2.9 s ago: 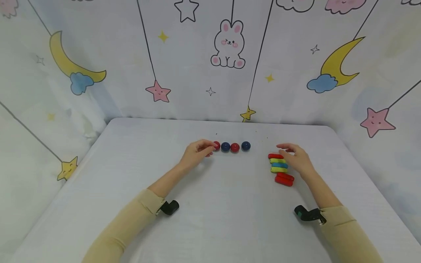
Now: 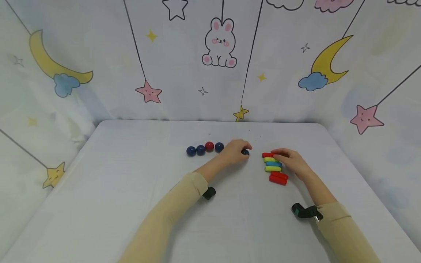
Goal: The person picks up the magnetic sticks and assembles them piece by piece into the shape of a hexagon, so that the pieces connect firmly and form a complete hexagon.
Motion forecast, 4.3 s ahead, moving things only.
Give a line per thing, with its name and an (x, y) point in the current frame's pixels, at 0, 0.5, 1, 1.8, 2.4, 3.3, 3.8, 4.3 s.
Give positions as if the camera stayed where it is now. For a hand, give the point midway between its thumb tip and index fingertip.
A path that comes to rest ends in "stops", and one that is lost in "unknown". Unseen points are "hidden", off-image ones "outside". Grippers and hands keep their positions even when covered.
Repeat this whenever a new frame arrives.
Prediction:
dark blue magnetic ball: (245, 152) (244, 164) (234, 171) (213, 184) (197, 192) stops
red magnetic stick: (269, 155) (269, 155) (269, 155) (269, 155) (269, 155) (258, 153) (245, 160) (228, 174)
left hand: (252, 153) (250, 166) (240, 173) (218, 186) (203, 194) stops
right hand: (275, 154) (275, 154) (275, 154) (275, 154) (275, 154) (260, 154) (247, 161) (229, 175)

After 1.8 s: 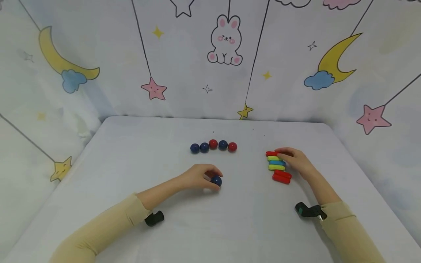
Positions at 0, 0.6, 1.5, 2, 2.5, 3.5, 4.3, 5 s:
dark blue magnetic ball: (216, 182) (201, 189) stops
red magnetic stick: (273, 154) (273, 154) (262, 152) (250, 159) (232, 172) (214, 187) stops
left hand: (222, 183) (207, 191) stops
right hand: (279, 153) (279, 153) (264, 153) (251, 160) (233, 173) (215, 188) (238, 147) (232, 146)

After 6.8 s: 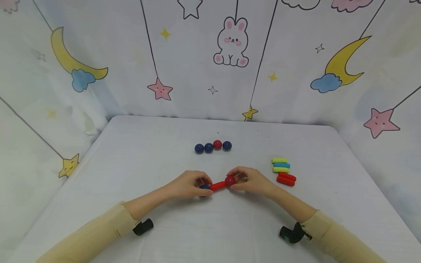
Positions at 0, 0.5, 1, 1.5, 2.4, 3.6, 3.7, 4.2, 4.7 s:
dark blue magnetic ball: (205, 189) (205, 193) (205, 194) (203, 194) (199, 195) (190, 196) stops
red magnetic stick: (218, 186) (217, 188) (217, 190) (215, 191) (212, 191) hidden hidden hidden hidden
red magnetic ball: (230, 181) (231, 181) (231, 183) (229, 183) (225, 183) (217, 181) stops
yellow-green magnetic stick: (280, 160) (280, 160) (280, 160) (278, 159) (238, 178) (229, 181) stops
left hand: (213, 191) (230, 184) (229, 184) (228, 184) stops
right hand: (230, 182) (234, 182) (278, 157) (277, 158) (236, 179) (233, 147) (231, 145) (227, 146) (229, 149)

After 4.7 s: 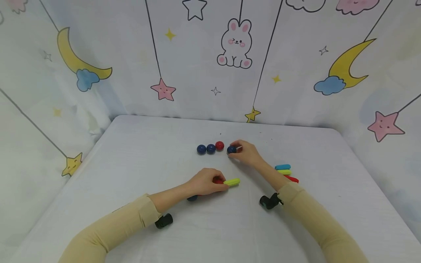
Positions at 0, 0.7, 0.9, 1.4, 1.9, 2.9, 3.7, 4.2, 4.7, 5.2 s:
dark blue magnetic ball: (192, 197) (188, 198) (187, 197) (185, 198) (184, 200) (166, 195) (166, 196) (161, 192) (156, 189) (156, 189)
red magnetic stick: hidden hidden hidden (197, 193) (197, 193) (180, 188) (179, 188) hidden hidden hidden
red magnetic ball: (219, 182) (215, 183) (214, 182) hidden hidden (193, 185) (192, 185) hidden hidden hidden
yellow-green magnetic stick: (232, 183) (228, 182) (227, 181) (227, 180) (227, 179) (208, 179) (208, 180) hidden hidden hidden
dark blue magnetic ball: (232, 150) (240, 172) (239, 177) (236, 177) (236, 179) (219, 175) (218, 175) (215, 174) stops
light blue magnetic stick: (283, 167) (283, 167) (283, 167) (283, 167) (283, 167) (277, 162) (232, 173) (228, 173) (224, 175) (224, 174)
left hand: (228, 186) (224, 186) (223, 185) (229, 180) (235, 180) (218, 177) (218, 177) (224, 174) stops
right hand: (231, 150) (240, 172) (239, 178) (236, 179) (248, 173) (276, 165) (230, 174) (227, 174) (229, 157) (220, 146)

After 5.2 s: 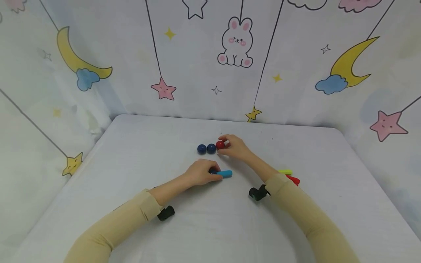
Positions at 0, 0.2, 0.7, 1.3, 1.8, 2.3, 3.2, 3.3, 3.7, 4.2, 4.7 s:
dark blue magnetic ball: (156, 188) (156, 188) (155, 188) (153, 188) (153, 188) (153, 189) (151, 190) (151, 190) (150, 190) (145, 191) (141, 192)
red magnetic stick: hidden hidden hidden hidden hidden hidden (167, 185) (167, 185) (165, 185) (160, 186) (156, 187)
red magnetic ball: hidden hidden hidden hidden hidden hidden (180, 180) (180, 180) (178, 180) (175, 180) (171, 182)
red magnetic ball: (220, 145) (221, 146) (229, 155) (236, 172) (235, 172) (236, 172) (234, 173) (234, 173) (233, 174) (229, 174) (225, 173)
yellow-green magnetic stick: (285, 172) (285, 172) (285, 172) (285, 172) (285, 172) (285, 172) (283, 171) (282, 169) (254, 171) (241, 174) (237, 173)
left hand: (222, 176) (222, 176) (222, 176) (220, 176) (220, 176) (234, 174) stops
right hand: (220, 145) (220, 146) (228, 155) (235, 173) (235, 173) (238, 174) (283, 170) (280, 169) (252, 172) (240, 175) (240, 174)

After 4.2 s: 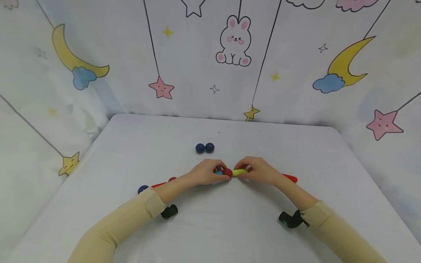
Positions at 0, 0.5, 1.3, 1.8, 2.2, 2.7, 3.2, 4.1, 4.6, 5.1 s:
dark blue magnetic ball: (143, 191) (139, 192) (134, 192) (134, 192) (134, 191) (135, 191) (135, 191) (151, 183) (169, 199) (190, 204)
red magnetic stick: (159, 186) (154, 187) (149, 188) (149, 187) (149, 186) (150, 185) (151, 185) (164, 175) (173, 184) (186, 188)
red magnetic ball: (173, 180) (169, 182) (164, 183) (163, 182) (164, 181) (165, 180) (164, 179) (177, 172) (177, 172) (184, 176)
yellow-green magnetic stick: hidden (180, 179) (177, 179) (177, 178) (177, 177) (178, 176) (182, 173) (190, 168) stops
dark blue magnetic ball: hidden hidden (190, 174) (190, 173) (189, 172) hidden hidden (202, 165) (202, 162) (201, 159)
light blue magnetic stick: (218, 173) hidden hidden hidden hidden hidden (211, 170) (215, 162) (214, 161) (213, 159)
red magnetic ball: (227, 173) (224, 172) (220, 171) (219, 170) (218, 169) (219, 167) (218, 170) (227, 160) stops
yellow-green magnetic stick: (239, 172) (236, 172) (232, 172) (231, 172) (230, 170) (231, 168) (230, 169) (239, 160) stops
dark blue magnetic ball: (210, 148) (210, 148) (210, 148) (229, 154) (245, 166) (243, 167) (242, 166) (251, 158) stops
left hand: (229, 175) (233, 175) (228, 175) (228, 174) (227, 172) (227, 171) (221, 172) (168, 177) (176, 182) (186, 193)
right hand: (238, 174) (238, 173) (210, 148) (230, 155) (245, 166) (243, 168) (238, 169) (246, 161) (243, 163) (242, 164)

